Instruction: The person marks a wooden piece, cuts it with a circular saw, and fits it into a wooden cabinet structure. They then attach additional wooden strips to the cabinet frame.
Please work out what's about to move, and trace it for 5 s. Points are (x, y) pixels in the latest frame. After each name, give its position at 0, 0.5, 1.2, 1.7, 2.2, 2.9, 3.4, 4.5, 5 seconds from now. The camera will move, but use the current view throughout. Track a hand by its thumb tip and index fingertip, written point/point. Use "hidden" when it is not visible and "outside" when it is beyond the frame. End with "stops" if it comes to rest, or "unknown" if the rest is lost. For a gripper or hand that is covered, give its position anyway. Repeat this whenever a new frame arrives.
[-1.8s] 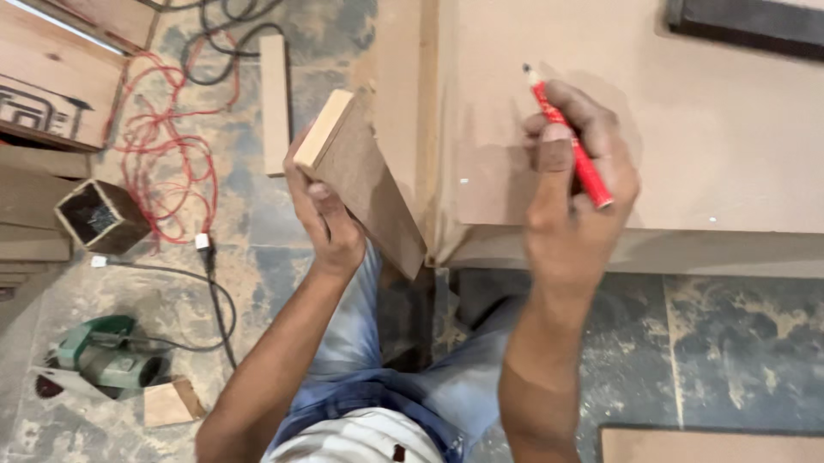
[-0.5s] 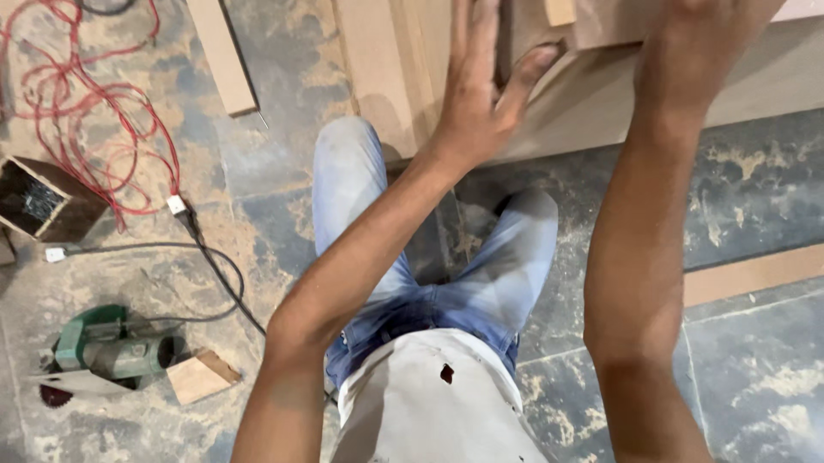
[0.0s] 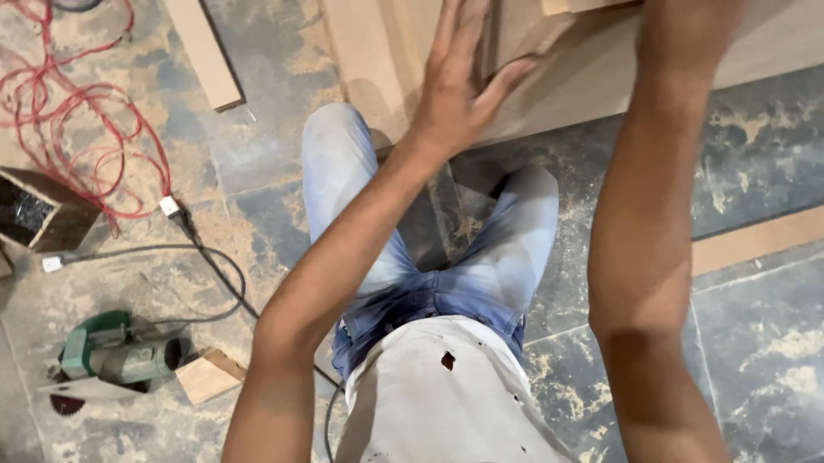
light wooden strip: (521, 39) (479, 58) (492, 33) (487, 23) (495, 11) (501, 10) (498, 11) (499, 23) (492, 24)
red pencil: hidden (695, 79) (656, 119) (666, 94) (597, 96) (581, 108) (573, 99) (586, 104) (589, 111)
left hand: (527, 69)/outside (466, 127)/(444, 57) (505, 78)/(469, 6) (500, 67)/(461, 15) (504, 57)/(465, 5) (505, 53)/outside (504, 51)/outside (504, 63)/(472, 5) (503, 69)/(464, 12)

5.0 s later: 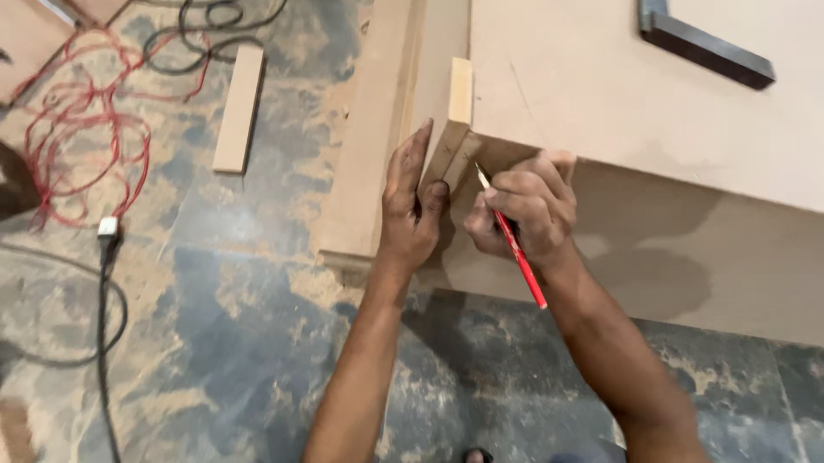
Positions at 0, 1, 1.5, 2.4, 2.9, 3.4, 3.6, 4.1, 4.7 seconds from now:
light wooden strip: (445, 141) hidden outside outside outside outside outside outside outside
red pencil: (511, 239) hidden outside outside outside outside outside (729, 3) (729, 3)
dark metal try square: (663, 28) (663, 28) (663, 28) (663, 28) (663, 28) (663, 28) (663, 28) (672, 18) (593, 5)

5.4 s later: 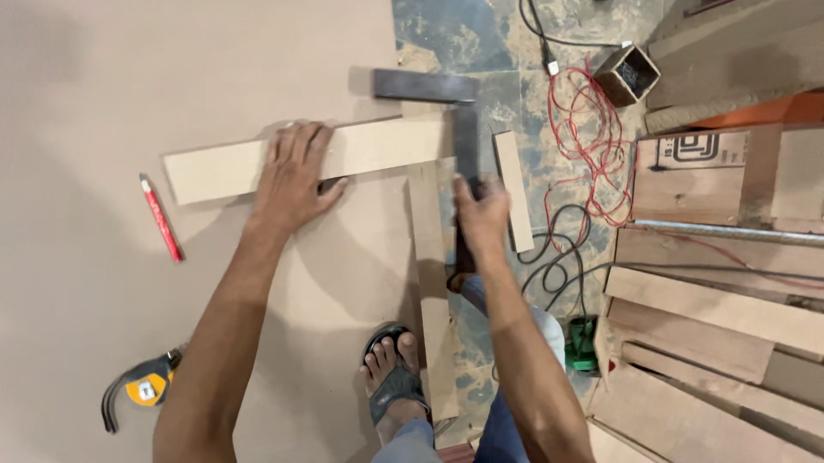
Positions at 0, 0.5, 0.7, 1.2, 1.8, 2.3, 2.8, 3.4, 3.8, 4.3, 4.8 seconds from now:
light wooden strip: (315, 154) (318, 151) (319, 152) (348, 159) (604, 225) hidden hidden (360, 161) (316, 153) (307, 152) (300, 145)
dark metal try square: (465, 116) (407, 131) (408, 135) (420, 131) (605, 220) hidden hidden (430, 136) (410, 132) (428, 131) (426, 122)
bright green circular saw with wooden base plate: (586, 345) (586, 345) (586, 345) (586, 345) (586, 345) (586, 345) (616, 354) (731, 272) (612, 241) (523, 201) (519, 186)
left hand: (344, 184)/(327, 126) (382, 175)/(350, 89) (383, 175)/(351, 92) (382, 170)/(360, 80) (633, 307)/(647, 295) (579, 316)/(581, 309) (673, 212)/(678, 214) (397, 165)/(392, 85) (398, 170)/(364, 84) (397, 169)/(373, 91) (399, 162)/(372, 82)
right hand: (455, 176)/(463, 184) (408, 188)/(415, 195) (431, 209)/(434, 213) (549, 265)/(538, 269) (591, 327)/(579, 323) (559, 373)/(550, 358) (610, 364)/(610, 362) (760, 300)/(760, 295) (673, 258)/(662, 245) (551, 223)/(547, 220) (546, 202)/(542, 199)

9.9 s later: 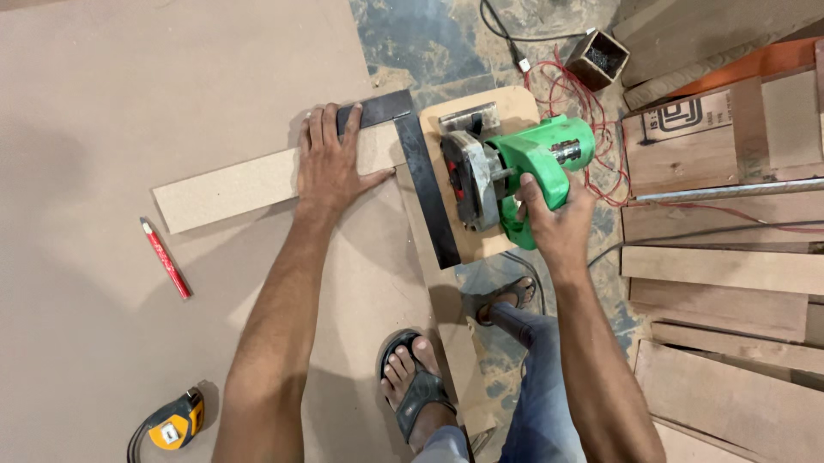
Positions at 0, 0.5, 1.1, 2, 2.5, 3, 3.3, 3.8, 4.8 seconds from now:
dark metal try square: (411, 134) (411, 133) (410, 133) (412, 135) (412, 134) (411, 134) (412, 135) (411, 134) (393, 146)
bright green circular saw with wooden base plate: (505, 176) (501, 174) (498, 165) (491, 144) (490, 129) (484, 119) (483, 111) (479, 98) (600, 54)
right hand: (526, 176)/(527, 178) (525, 175)/(526, 178) (525, 172)/(526, 176) (518, 148)/(520, 156) (516, 135)/(519, 144) (512, 121)/(515, 131) (512, 115)/(512, 118) (509, 106)/(510, 108) (587, 117)/(574, 126)

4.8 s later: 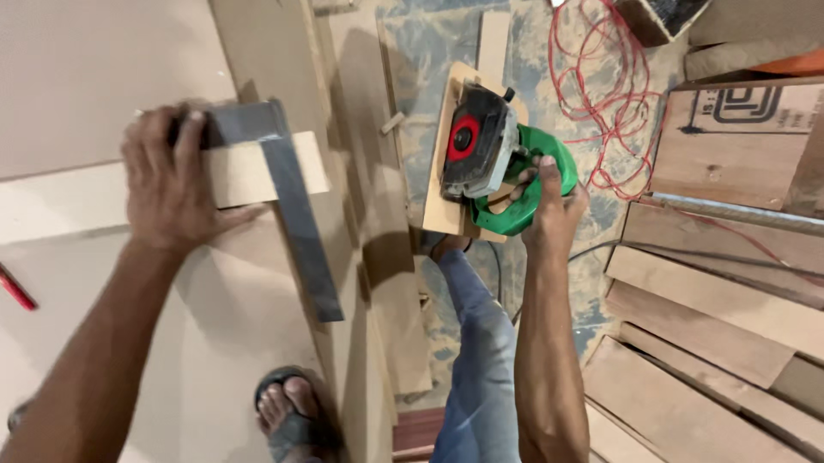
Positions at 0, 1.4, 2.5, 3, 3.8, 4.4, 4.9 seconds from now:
light wooden strip: (129, 190) (267, 212) (218, 175) (217, 183) (223, 162) (217, 163) (209, 164)
dark metal try square: (281, 157) (265, 225) (269, 169) (262, 177) (279, 161) (284, 149) (284, 149)
bright green circular saw with wooden base plate: (496, 157) (525, 92) (507, 39) stops
left hand: (261, 205)/(197, 120) (360, 243)/(310, 198) (273, 204)/(192, 115) (270, 222)/(201, 123) (275, 193)/(201, 102) (278, 188)/(206, 101) (275, 194)/(205, 103)
right hand: (546, 159)/(532, 161) (553, 129)/(541, 122) (432, 234)/(430, 225) (428, 231)/(427, 213) (460, 85)/(454, 86) outside (609, 7)/(592, 0)

